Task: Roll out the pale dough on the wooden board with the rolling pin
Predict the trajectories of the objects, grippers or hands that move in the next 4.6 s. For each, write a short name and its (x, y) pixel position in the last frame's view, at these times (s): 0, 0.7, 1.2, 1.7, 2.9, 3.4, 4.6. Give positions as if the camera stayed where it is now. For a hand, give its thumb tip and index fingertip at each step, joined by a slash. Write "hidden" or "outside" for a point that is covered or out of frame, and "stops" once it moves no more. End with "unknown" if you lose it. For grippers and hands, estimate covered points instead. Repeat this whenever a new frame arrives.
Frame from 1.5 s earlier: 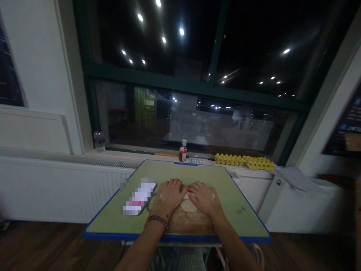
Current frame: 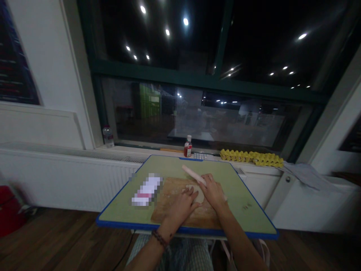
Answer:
wooden rolling pin: (201, 181) (207, 175) (206, 176) (205, 177) (204, 178) (204, 179) (199, 186)
pale flat dough: (195, 195) (188, 186) (189, 187) (187, 192) (191, 198) (190, 195) (190, 193)
left hand: (200, 205)/(199, 194) (183, 182)/(185, 185) (186, 183)/(190, 184) (183, 181)/(186, 188) (182, 187)/(186, 185) (192, 194)/(188, 179) (192, 195)/(196, 190)
right hand: (200, 182)/(201, 179) (207, 177)/(206, 173) (205, 178)/(204, 173) (204, 179)/(204, 174) (203, 179)/(203, 175) (203, 180)/(202, 176) (196, 187)/(195, 183)

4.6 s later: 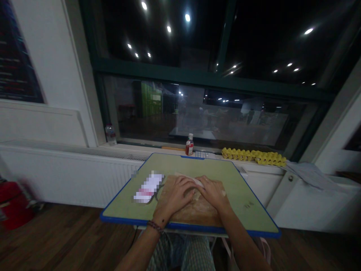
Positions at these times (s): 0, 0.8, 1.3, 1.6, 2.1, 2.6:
wooden rolling pin: (201, 184) (196, 189) (194, 192) (194, 195) (194, 187) (196, 188)
left hand: (194, 193)/(198, 188) (188, 184)/(187, 183) (187, 190)/(186, 184) (188, 198)/(186, 187) (187, 180)/(187, 176) (189, 182)/(188, 174)
right hand: (197, 186)/(196, 181) (199, 181)/(196, 179) (200, 187)/(197, 182) (201, 194)/(196, 187) (198, 180)/(197, 177) (196, 181)/(194, 180)

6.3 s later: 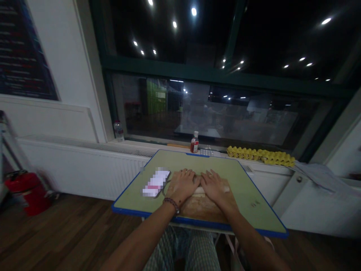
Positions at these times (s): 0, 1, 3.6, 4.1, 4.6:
wooden rolling pin: (202, 190) (200, 182) (199, 178) stops
left hand: (197, 178)/(195, 177) (201, 174)/(196, 171) (189, 172)/(189, 169) stops

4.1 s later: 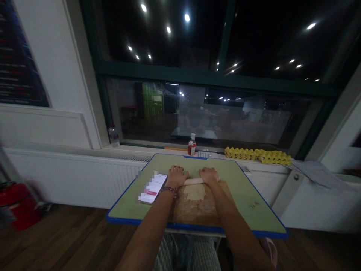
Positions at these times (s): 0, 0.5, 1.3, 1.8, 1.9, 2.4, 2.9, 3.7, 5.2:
wooden rolling pin: (196, 181) (195, 182) (195, 181) (195, 182) (195, 181) (196, 182) (198, 182) (200, 178) (204, 174)
right hand: (201, 171)/(203, 173) (202, 169)/(203, 172) (202, 172)/(202, 176) (202, 172)/(203, 176) (202, 172)/(204, 176) (203, 173)/(203, 176) (195, 177)/(197, 178) (200, 174)/(201, 175) (206, 172)/(206, 173)

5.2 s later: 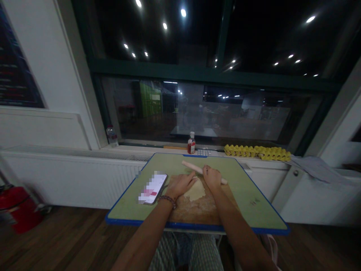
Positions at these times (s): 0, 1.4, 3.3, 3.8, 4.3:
wooden rolling pin: (204, 172) (200, 178) (200, 186) (202, 189) (202, 189)
right hand: (206, 169)/(206, 171) (200, 172)/(200, 174) (199, 182)/(201, 177) (201, 187)/(201, 180) (208, 173)/(209, 174)

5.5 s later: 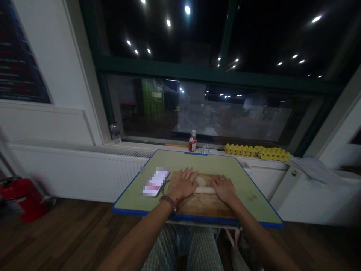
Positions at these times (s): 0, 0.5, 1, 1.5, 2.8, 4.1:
wooden rolling pin: (202, 190) (199, 183) (199, 182) (200, 182) (199, 185) (201, 181)
left hand: (196, 182)/(197, 173) (190, 168)/(187, 160) (191, 166)/(190, 166) (190, 168)/(189, 171) (193, 172)/(188, 173) (197, 170)/(194, 174)
right hand: (213, 182)/(213, 176) (209, 171)/(214, 169) (211, 167)/(214, 167) (211, 166)/(213, 168) (212, 180)/(211, 178) (212, 165)/(211, 165)

